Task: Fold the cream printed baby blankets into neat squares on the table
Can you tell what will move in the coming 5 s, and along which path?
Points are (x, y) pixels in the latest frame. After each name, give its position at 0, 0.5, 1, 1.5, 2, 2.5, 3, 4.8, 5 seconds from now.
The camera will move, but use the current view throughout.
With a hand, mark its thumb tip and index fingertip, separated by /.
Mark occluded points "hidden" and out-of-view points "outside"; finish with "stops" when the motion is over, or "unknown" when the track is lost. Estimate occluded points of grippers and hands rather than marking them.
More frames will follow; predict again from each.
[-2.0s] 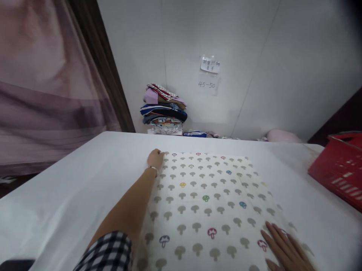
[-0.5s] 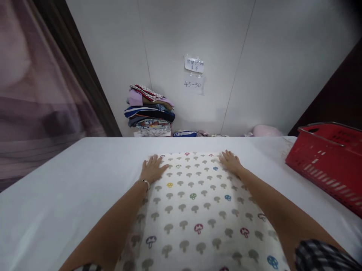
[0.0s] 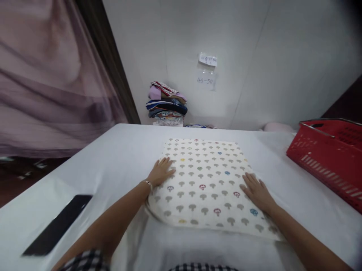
cream mushroom-print baby blanket: (206, 172) (206, 172) (210, 179) (209, 178) (209, 180) (208, 179) (207, 182) stops
left hand: (173, 173)/(172, 163) (141, 202)/(141, 193) (143, 223)/(152, 216) (138, 225)/(149, 216) (141, 224)/(147, 210) (155, 219)/(150, 209) (143, 226)/(142, 216) (139, 218)/(140, 202) (162, 203)/(161, 190)
right hand: (243, 189)/(244, 178) (264, 222)/(258, 204) (251, 242)/(244, 224) stops

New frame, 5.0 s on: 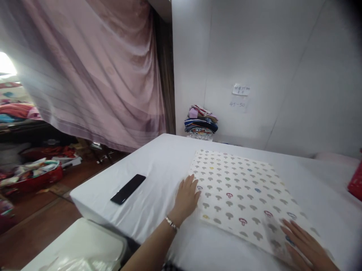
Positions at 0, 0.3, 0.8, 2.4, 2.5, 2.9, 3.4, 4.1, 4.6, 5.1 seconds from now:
left hand: (195, 193)/(194, 182) (199, 195)/(193, 183) (187, 191)/(185, 185) (182, 187)/(173, 184) (183, 188)/(175, 184) (182, 188)/(179, 186) (187, 194)/(185, 184) (182, 188)/(179, 188) (181, 187)/(178, 189) (184, 185)/(179, 187)
right hand: (283, 245)/(274, 224) (281, 239)/(279, 221) (335, 269)/(329, 255) (321, 254)/(322, 252) (319, 254)/(321, 249) (319, 261)/(328, 246) (305, 258)/(299, 235) (291, 252)/(284, 235) (291, 255)/(283, 236) (292, 256)/(283, 236)

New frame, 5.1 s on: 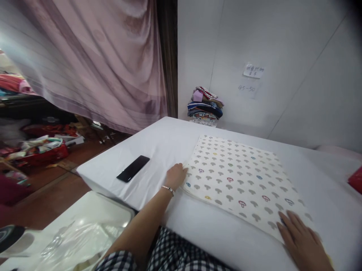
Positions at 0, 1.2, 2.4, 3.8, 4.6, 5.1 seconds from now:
left hand: (187, 168)/(182, 169) (190, 159)/(187, 160) (204, 159)/(199, 151) stops
right hand: (283, 233)/(277, 217) (286, 221)/(283, 209) (236, 154)/(238, 150) (243, 148)/(246, 146) (222, 145)/(225, 141) (197, 141)/(199, 137)

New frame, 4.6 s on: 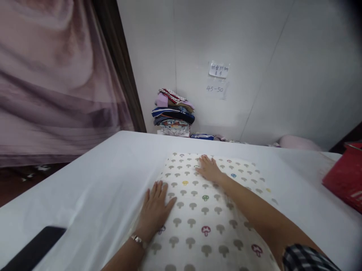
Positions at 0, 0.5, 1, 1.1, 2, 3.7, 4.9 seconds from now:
cream mushroom-print baby blanket: (210, 206) (210, 206) (210, 206) (210, 206) (218, 234) (221, 250) (215, 202)
left hand: (173, 199)/(166, 185) (174, 200)/(166, 185) (174, 199)/(167, 185) (174, 199)/(167, 185) outside/(134, 251) unknown
right hand: (196, 168)/(199, 158) (162, 167)/(167, 158) (184, 185)/(186, 174) (211, 195)/(211, 184) outside outside (260, 180)/(262, 179)

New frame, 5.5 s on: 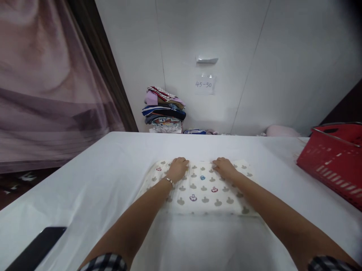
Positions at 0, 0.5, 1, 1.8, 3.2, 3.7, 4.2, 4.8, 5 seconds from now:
cream mushroom-print baby blanket: (204, 187) (204, 185) (202, 186) (202, 186) (235, 212) (241, 209) (239, 208) (237, 203) (236, 201)
left hand: (187, 167)/(189, 164) (184, 161)/(186, 160) (196, 177)/(194, 165) (181, 176)/(176, 165) (174, 218)/(171, 220) (173, 191)/(173, 200) (171, 190)/(174, 195) (173, 189)/(174, 187) (174, 190)/(175, 188)
right hand: (215, 167)/(213, 165) (215, 162)/(214, 162) (211, 164)/(209, 158) (229, 173)/(232, 164) (276, 187)/(278, 176) (192, 195)/(187, 183) (184, 189)/(179, 188) (184, 190)/(178, 188) (185, 191)/(181, 193)

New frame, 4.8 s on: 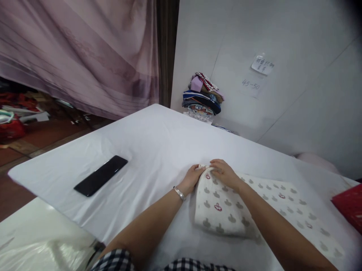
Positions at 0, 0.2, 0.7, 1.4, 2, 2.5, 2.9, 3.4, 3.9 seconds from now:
cream mushroom-print baby blanket: (262, 201) (261, 199) (261, 199) (260, 200) (254, 201) (248, 201) (230, 192) stops
left hand: (206, 167)/(204, 166) (205, 168)/(204, 167) (205, 167)/(204, 164) (205, 163)/(207, 166) (200, 165)/(197, 161) (198, 164)/(193, 157) (189, 158)/(183, 154) (205, 189)/(202, 173) (203, 189)/(202, 175)
right hand: (214, 171)/(209, 168) (215, 173)/(211, 173) (216, 169)/(211, 166) (208, 166)/(202, 164) (215, 179)/(218, 168) (233, 180)/(235, 171) (248, 184)/(252, 176) (268, 185)/(271, 179) (287, 205)/(287, 197)

